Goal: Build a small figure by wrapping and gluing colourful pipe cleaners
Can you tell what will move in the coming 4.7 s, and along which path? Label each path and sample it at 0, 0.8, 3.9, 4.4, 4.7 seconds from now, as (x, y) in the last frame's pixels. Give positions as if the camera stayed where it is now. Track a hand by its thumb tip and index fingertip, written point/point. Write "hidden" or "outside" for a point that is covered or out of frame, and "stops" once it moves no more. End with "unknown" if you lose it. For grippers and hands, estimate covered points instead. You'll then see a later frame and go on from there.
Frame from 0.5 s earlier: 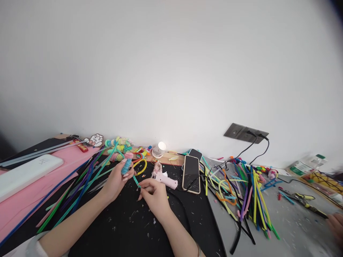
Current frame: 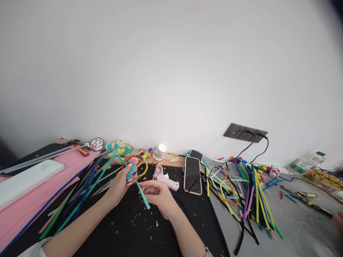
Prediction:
blue and pink pipe cleaner figure: (132, 169) (131, 169) (145, 176) stops
long teal pipe cleaner: (143, 196) (160, 192) (170, 229) stops
left hand: (133, 162)/(135, 175) (132, 162)/(134, 172) (148, 177)/(148, 184) (148, 178)/(143, 187) (147, 178)/(141, 188)
right hand: (141, 201)/(140, 186) (179, 169)/(181, 181) (154, 184)/(154, 191) stops

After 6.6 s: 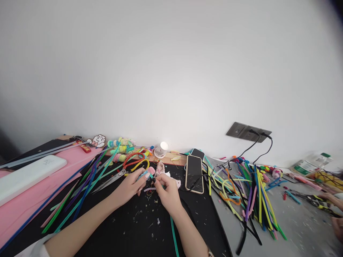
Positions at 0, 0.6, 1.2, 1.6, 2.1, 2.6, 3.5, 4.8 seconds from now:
blue and pink pipe cleaner figure: (147, 174) (147, 172) (146, 173) (144, 176) (143, 180) (142, 177) (141, 182) (142, 182)
left hand: (150, 173)/(147, 181) (148, 174)/(149, 178) (148, 173)/(149, 178) (146, 169)/(145, 181) (145, 173)/(141, 186) (145, 171)/(141, 183) (146, 175)/(139, 189) (146, 175)/(142, 189)

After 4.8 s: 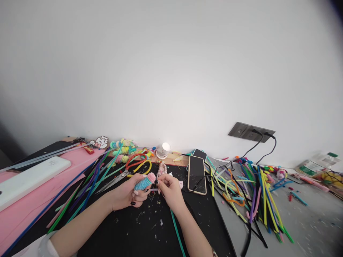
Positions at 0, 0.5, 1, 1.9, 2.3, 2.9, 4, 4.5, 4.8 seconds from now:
blue and pink pipe cleaner figure: (144, 183) (144, 183) (145, 184) (145, 178) (145, 178) (146, 178) (149, 177) (149, 173) (147, 172)
left hand: (148, 176)/(145, 190) (148, 177)/(144, 190) (148, 176)/(144, 191) (148, 170)/(148, 184) (148, 171)/(143, 185) (149, 170)/(146, 181) (153, 172)/(154, 180) (150, 173)/(151, 178) (149, 173)/(149, 177)

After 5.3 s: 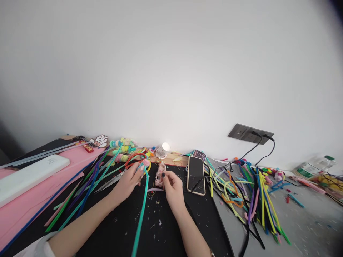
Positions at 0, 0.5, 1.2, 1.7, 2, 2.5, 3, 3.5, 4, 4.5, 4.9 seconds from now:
blue and pink pipe cleaner figure: (144, 166) (142, 168) (142, 169) (142, 168) (141, 169) (141, 169) (144, 170) (147, 170) (147, 174) (147, 180) (146, 182)
long teal pipe cleaner: (143, 211) (94, 204) (129, 209) (129, 209) (121, 211) (122, 209) (136, 211) (150, 214) (171, 215) (174, 213) (170, 216)
right hand: (164, 176)/(159, 176) (169, 186)/(170, 173) (158, 182)/(158, 182) (158, 182)/(159, 184) (158, 181)/(160, 184) (159, 181)/(161, 185) (165, 181)/(165, 172) (152, 191)/(151, 190) (158, 180)/(158, 190) (158, 181)/(160, 190) (156, 184)/(157, 192)

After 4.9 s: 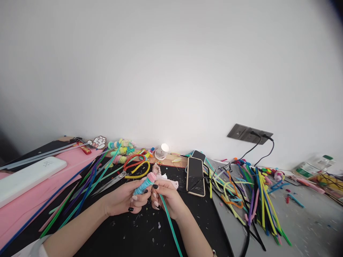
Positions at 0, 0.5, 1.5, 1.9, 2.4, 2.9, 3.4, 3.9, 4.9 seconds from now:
blue and pink pipe cleaner figure: (145, 184) (145, 186) (144, 191) (144, 192) (144, 192) (144, 192) (144, 191) (147, 179) (149, 174)
long teal pipe cleaner: (169, 219) (168, 220) (170, 226) (170, 226) (170, 227) (170, 228) (170, 227) (170, 221) (170, 221)
left hand: (147, 178)/(147, 192) (147, 181)/(144, 196) (148, 185)/(145, 200) (148, 186)/(145, 201) (147, 187)/(145, 202) (148, 187)/(144, 202) (148, 184)/(148, 199) (148, 173)/(151, 183) (152, 177)/(153, 179)
right hand: (155, 186)/(156, 194) (153, 188)/(153, 196) (154, 191)/(152, 199) (153, 193)/(151, 199) (153, 194)/(151, 200) (153, 194)/(151, 200) (154, 191)/(152, 198) (157, 179)/(154, 187) (158, 177)/(155, 186)

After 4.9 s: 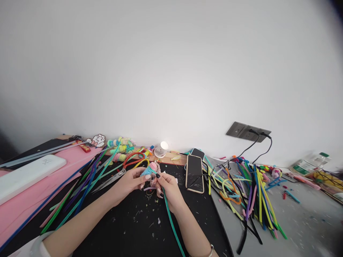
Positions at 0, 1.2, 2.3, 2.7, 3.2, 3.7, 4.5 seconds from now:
blue and pink pipe cleaner figure: (149, 171) (150, 171) (141, 167) stops
long teal pipe cleaner: (170, 216) (169, 214) (89, 198) (83, 190) (85, 202) (80, 203) (69, 190)
left hand: (151, 174)/(153, 176) (149, 170)/(150, 177) (142, 163)/(142, 173) stops
right hand: (157, 174)/(154, 183) (154, 176)/(150, 187) (166, 179)/(163, 170) (165, 180)/(164, 170) (156, 182)/(155, 181) (157, 181)/(155, 180) (157, 179)/(157, 181)

